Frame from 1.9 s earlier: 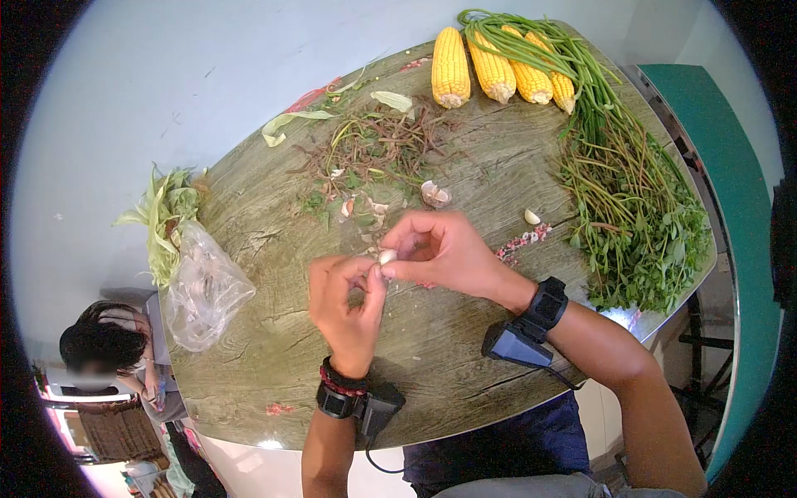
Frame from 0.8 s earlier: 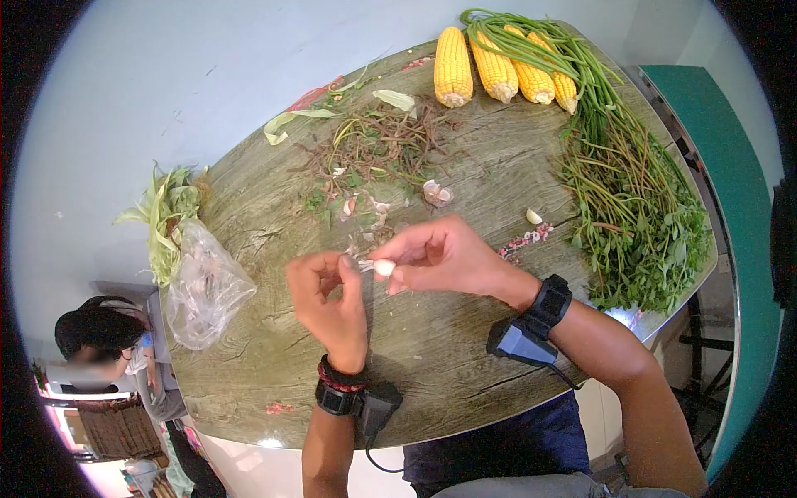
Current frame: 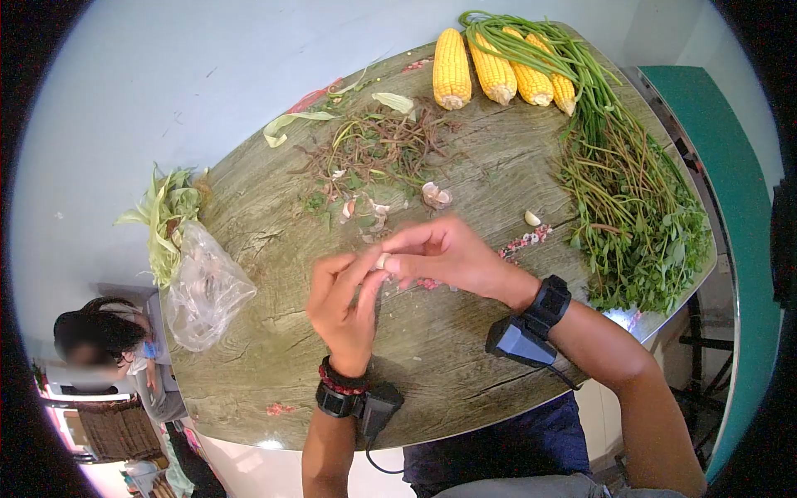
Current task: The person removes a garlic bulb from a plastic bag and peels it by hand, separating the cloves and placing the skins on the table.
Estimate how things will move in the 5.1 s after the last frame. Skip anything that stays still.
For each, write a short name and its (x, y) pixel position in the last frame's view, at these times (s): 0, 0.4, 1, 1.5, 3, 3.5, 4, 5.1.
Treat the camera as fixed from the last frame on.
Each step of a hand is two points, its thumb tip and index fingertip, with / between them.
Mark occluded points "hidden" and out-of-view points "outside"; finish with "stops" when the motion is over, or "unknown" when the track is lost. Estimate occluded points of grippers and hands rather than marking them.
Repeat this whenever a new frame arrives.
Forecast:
left hand: (377, 273)/(371, 251) (368, 269)/(367, 256) (361, 266)/(356, 257) (385, 275)/(374, 246) (370, 270)/(372, 259) (371, 272)/(370, 259) (370, 274)/(367, 271) (367, 266)/(357, 260)
right hand: (389, 264)/(373, 255) (392, 258)/(374, 247) (395, 249)/(376, 243) (392, 255)/(378, 245) (392, 258)/(383, 254) (393, 260)/(385, 254) (389, 268)/(383, 262) (392, 259)/(373, 243)

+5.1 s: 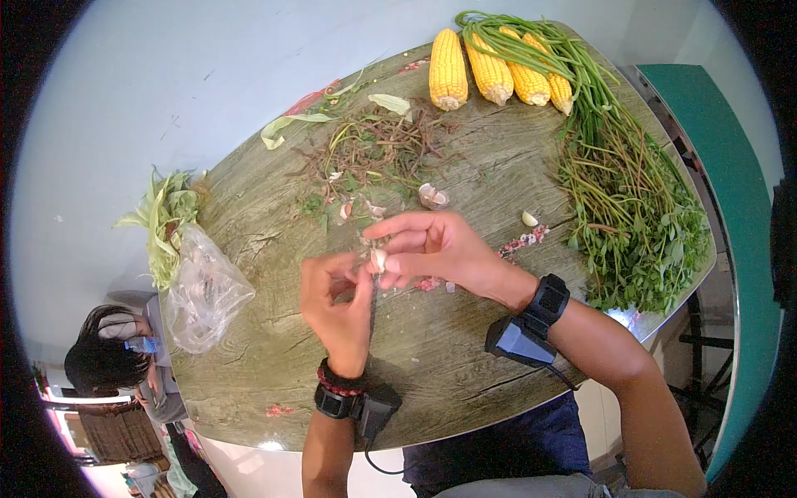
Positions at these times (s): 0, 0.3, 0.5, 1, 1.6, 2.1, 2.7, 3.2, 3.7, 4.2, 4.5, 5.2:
left hand: (364, 268)/(354, 262) (372, 274)/(364, 260) (371, 274)/(368, 261) (372, 274)/(370, 263) (367, 275)/(365, 270) (349, 268)/(348, 267) (364, 268)/(355, 256) (381, 277)/(363, 255) (382, 278)/(368, 266) (373, 271)/(363, 258) (372, 272)/(364, 258) (367, 272)/(363, 258)
right hand: (388, 261)/(369, 245) (387, 254)/(374, 247) (389, 258)/(379, 250) (388, 262)/(380, 252) (387, 264)/(376, 256) (389, 274)/(373, 265) (389, 259)/(376, 255) (386, 268)/(373, 257) (388, 269)/(375, 263) (389, 261)/(376, 251) (387, 269)/(381, 254) (390, 266)/(383, 252)

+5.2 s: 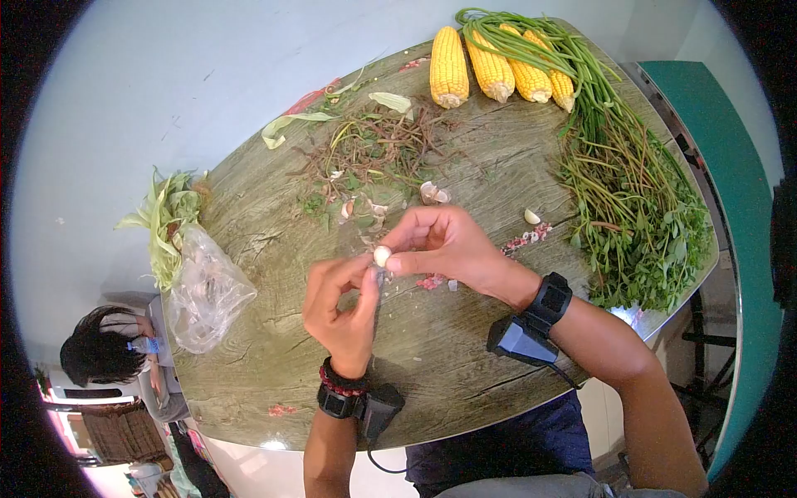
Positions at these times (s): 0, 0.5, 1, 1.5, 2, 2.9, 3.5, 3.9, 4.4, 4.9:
right hand: (391, 265)/(385, 251) (388, 276)/(385, 261) (391, 271)/(389, 254) (389, 274)/(387, 259) (390, 270)/(387, 253) (389, 266)/(382, 252) (389, 276)/(381, 263) (392, 252)/(374, 238) (390, 269)/(378, 250) (391, 265)/(381, 250)

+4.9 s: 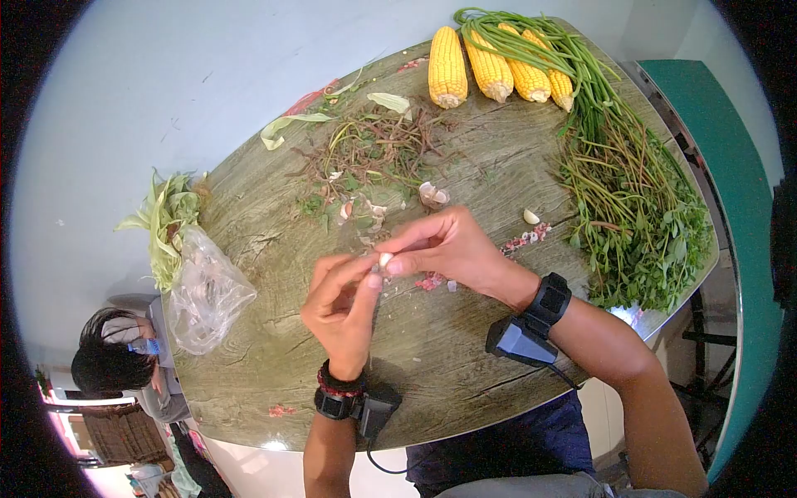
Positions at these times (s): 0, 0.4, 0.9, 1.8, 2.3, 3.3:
left hand: (380, 275)/(371, 258) (378, 273)/(376, 256) (367, 270)/(366, 255) (364, 274)/(360, 269) (373, 274)/(368, 260) (354, 266)/(354, 251)

